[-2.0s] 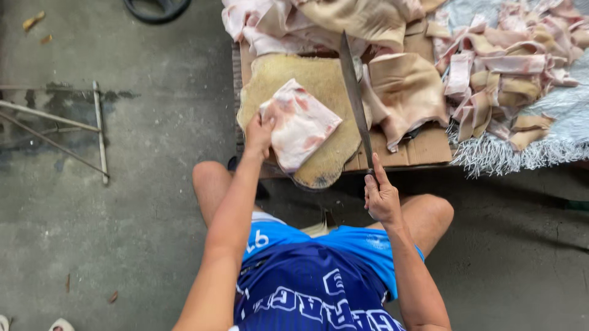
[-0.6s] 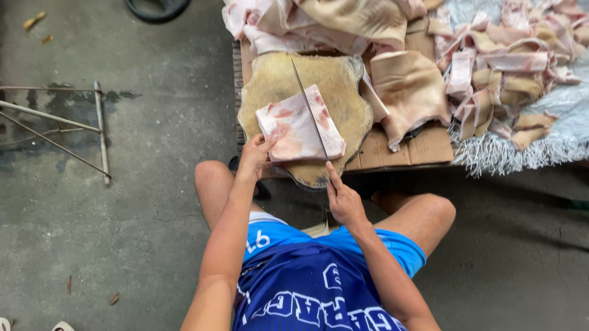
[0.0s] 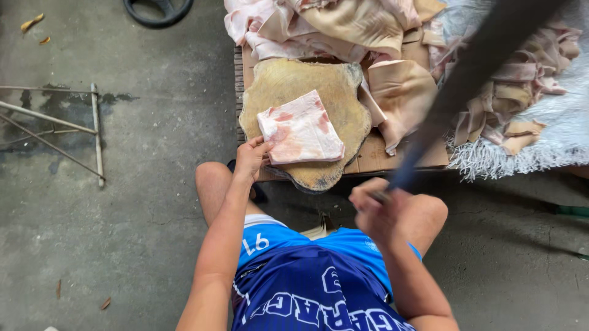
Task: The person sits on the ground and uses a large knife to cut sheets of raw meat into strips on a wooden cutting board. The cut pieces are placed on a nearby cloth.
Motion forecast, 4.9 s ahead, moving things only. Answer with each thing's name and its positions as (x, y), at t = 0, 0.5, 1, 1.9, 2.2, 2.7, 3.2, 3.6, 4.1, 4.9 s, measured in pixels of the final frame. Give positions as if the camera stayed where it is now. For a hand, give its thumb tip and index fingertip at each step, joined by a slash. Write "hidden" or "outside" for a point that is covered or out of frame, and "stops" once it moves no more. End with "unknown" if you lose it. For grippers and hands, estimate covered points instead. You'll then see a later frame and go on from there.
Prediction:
large knife: (451, 101) (326, 143) (318, 124) (398, 105) (324, 157) (352, 140) (314, 135) (435, 101) (316, 144) (320, 145)
small square slab of pork fat: (300, 129) (302, 134) (298, 129) (298, 139) (296, 152) (288, 141) (308, 135) (304, 133) (305, 142) (298, 135)
red-marked pork strip: hidden hidden hidden (322, 121) (322, 121) (360, 112) (342, 104) stops
left hand: (271, 141)/(271, 134) (284, 124)/(278, 101) (294, 110)/(293, 104) (284, 147)/(282, 141) (273, 143)/(274, 142) (263, 132)/(264, 122) (282, 132)/(280, 128) (278, 134)/(278, 128) (281, 129)/(281, 126) (274, 137)/(269, 122)
right hand: (362, 195)/(356, 180) (341, 193)/(342, 171) (331, 182)/(335, 159) (379, 207)/(400, 186) (346, 210)/(346, 187) (355, 188)/(365, 163) (332, 195)/(330, 173) (381, 218)/(392, 190) (333, 192)/(333, 170) (339, 202)/(339, 180)

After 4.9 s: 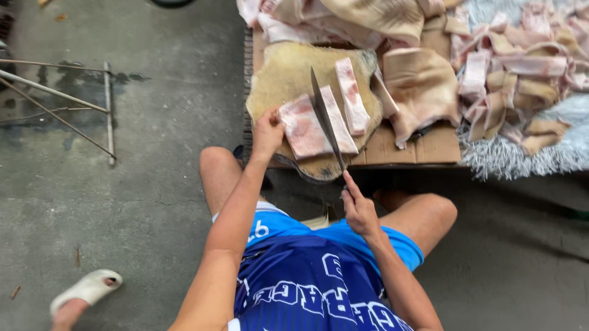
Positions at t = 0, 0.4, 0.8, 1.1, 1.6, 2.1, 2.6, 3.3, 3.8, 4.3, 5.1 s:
large knife: (331, 138) (310, 128) (497, 157) (324, 136) (336, 172) (333, 166) (343, 146) (449, 148) (473, 152) (483, 160) (489, 167)
small square slab of pork fat: (310, 126) (310, 128) (310, 128) (310, 128) (306, 136) (309, 135) (316, 149) (368, 136) (443, 32) hidden hidden
red-marked pork strip: (352, 96) (352, 96) (352, 96) (352, 96) (352, 96) (352, 96) (352, 96) (362, 93) (432, 42) hidden hidden
pale pork strip: (340, 120) (340, 120) (340, 120) (340, 120) (340, 120) (340, 120) (340, 120) (353, 132) (375, 119) (367, 120) hidden
pink pork strip: hidden hidden hidden (327, 126) (327, 126) (327, 126) (327, 126) (354, 138) (421, 40) hidden hidden
short tan pork skin strip: (384, 95) (384, 95) (384, 95) (384, 95) (384, 95) (384, 95) (384, 95) (384, 95) (384, 95) (384, 95) (395, 102)
left hand: (285, 126)/(281, 111) (272, 133)/(268, 122) (257, 141)/(254, 136) (269, 134)/(265, 128) (303, 124)/(292, 106) (304, 127)/(301, 118) (314, 136)/(316, 122) (339, 146)/(381, 128) (451, 47)/(428, 18) (349, 134)/(374, 115) (394, 103)/(409, 87)
right hand: (346, 198)/(348, 175) (327, 188)/(328, 164) (386, 216)/(376, 201) (339, 191)/(341, 169) (358, 233)/(356, 206) (349, 226)/(351, 202) (353, 192)/(360, 166) (436, 195)/(442, 175) (450, 197)/(458, 179) (451, 201)/(455, 175) (453, 204)/(460, 182)

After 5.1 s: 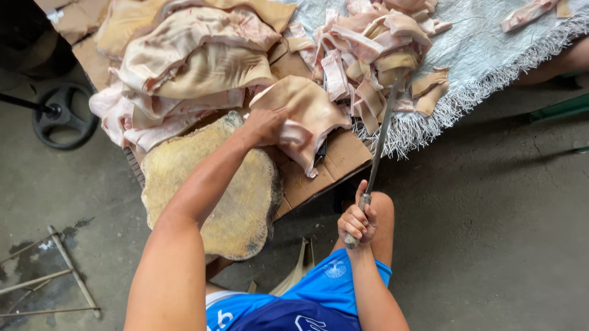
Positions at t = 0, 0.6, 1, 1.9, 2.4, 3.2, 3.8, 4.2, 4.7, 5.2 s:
large knife: (379, 152) (384, 149) (382, 152) (285, 189) (281, 189) (280, 185) (281, 179) (282, 177) (285, 183) (276, 180)
large sheet of pork skin: (304, 112) (295, 104) (243, 101) (207, 202) (208, 201) (207, 200) (205, 201) (194, 195) (228, 201) (219, 196)
short tan pork skin strip: (281, 129) (286, 115) (289, 106) stops
left hand: (280, 130)/(284, 108) (325, 121)/(314, 104) (227, 110)/(231, 106) (184, 231)/(179, 218) (193, 238)/(199, 239) (187, 257)/(186, 249) (213, 215)/(203, 226) (194, 195)/(174, 174) (213, 208)/(198, 189) (192, 209)/(186, 203)
right hand: (368, 204)/(364, 179) (371, 202)/(368, 179) (374, 206)/(369, 183) (309, 239)/(296, 215) (303, 233)/(295, 214) (304, 231)/(293, 214) (299, 230)/(294, 209) (301, 223)/(293, 205) (307, 223)/(298, 208) (294, 225)/(289, 206)

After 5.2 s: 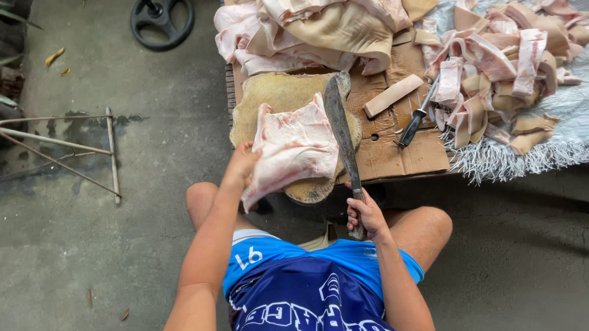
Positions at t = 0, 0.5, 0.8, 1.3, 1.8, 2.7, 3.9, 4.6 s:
large knife: (349, 156) (348, 153) (348, 161) (327, 154) (316, 144) (308, 132) (318, 135) (314, 140)
large sheet of pork skin: (293, 149) (295, 152) (284, 137) (277, 132) (281, 144) (280, 145) (286, 141) (285, 156)
left hand: (262, 150)/(256, 144) (302, 138)/(297, 126) (294, 142)/(289, 116) (286, 165)/(288, 154) (285, 188)/(288, 178) (285, 196)/(290, 183) (297, 143)/(289, 130) (286, 140)/(284, 137)
right hand: (349, 203)/(347, 185) (348, 205)/(348, 187) (351, 206)/(350, 188) (340, 209)/(351, 180) (325, 194)/(327, 172) (326, 197)/(326, 174) (332, 190)/(334, 167) (326, 184)/(328, 161)

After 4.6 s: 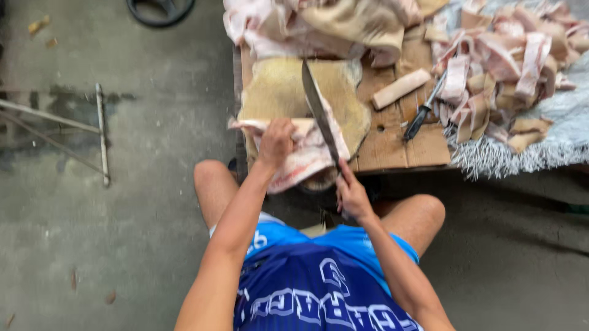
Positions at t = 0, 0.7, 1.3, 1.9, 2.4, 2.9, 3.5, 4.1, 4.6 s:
large knife: (328, 136) (324, 145) (335, 156) (377, 140) (375, 150) (373, 151) (375, 149) (352, 133) (325, 137)
large sheet of pork skin: (296, 150) (290, 152) (292, 153) (328, 147) (300, 132) (282, 123) (337, 102) (301, 131) (299, 136)
left hand: (298, 135)/(297, 132) (283, 132)/(286, 125) (278, 127)/(281, 115) (341, 137)/(342, 136) (275, 125)/(275, 125) (248, 107)/(246, 107) (336, 71)/(337, 65) (264, 126)/(263, 120) (265, 128)/(264, 123)
right hand: (336, 180)/(339, 158) (341, 198)/(343, 177) (344, 208)/(349, 185) (378, 194)/(386, 174) (378, 191)/(385, 171) (376, 192)/(385, 172) (377, 192)/(385, 173) (359, 198)/(365, 175) (335, 190)/(338, 168)

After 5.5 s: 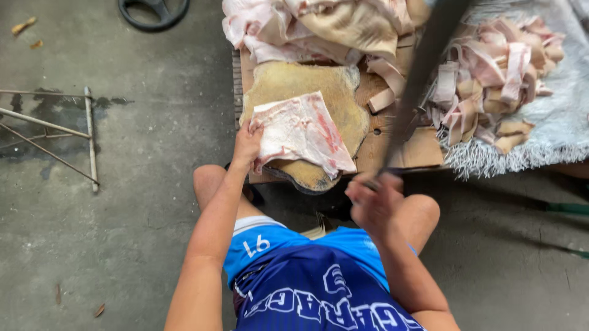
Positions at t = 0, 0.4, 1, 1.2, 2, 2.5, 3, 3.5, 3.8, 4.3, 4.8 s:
large knife: (412, 97) (334, 140) (334, 149) (334, 131) (338, 133) (307, 140) (305, 138) (383, 110) (316, 161) (319, 115) (376, 132)
large sheet of pork skin: (299, 131) (295, 130) (290, 138) (285, 124) (282, 136) (279, 133) (278, 129) (275, 134) (271, 138) (268, 142) (301, 113)
left hand: (263, 126)/(261, 119) (261, 128)/(259, 120) (255, 124)/(253, 123) (254, 122)/(252, 120) (254, 126)/(251, 118) (253, 127)/(253, 126) (255, 129)/(255, 124) (252, 131)/(251, 131) (251, 129)/(251, 131) (250, 132)/(251, 132) (285, 108)/(285, 95)
right hand: (363, 189)/(364, 172) (342, 181)/(345, 160) (339, 193)/(342, 171) (347, 192)/(351, 169) (349, 195)/(353, 172) (324, 194)/(324, 171) (323, 194)/(324, 172) (370, 218)/(389, 197) (327, 211)/(330, 189) (334, 198)/(339, 177) (372, 200)/(385, 178)

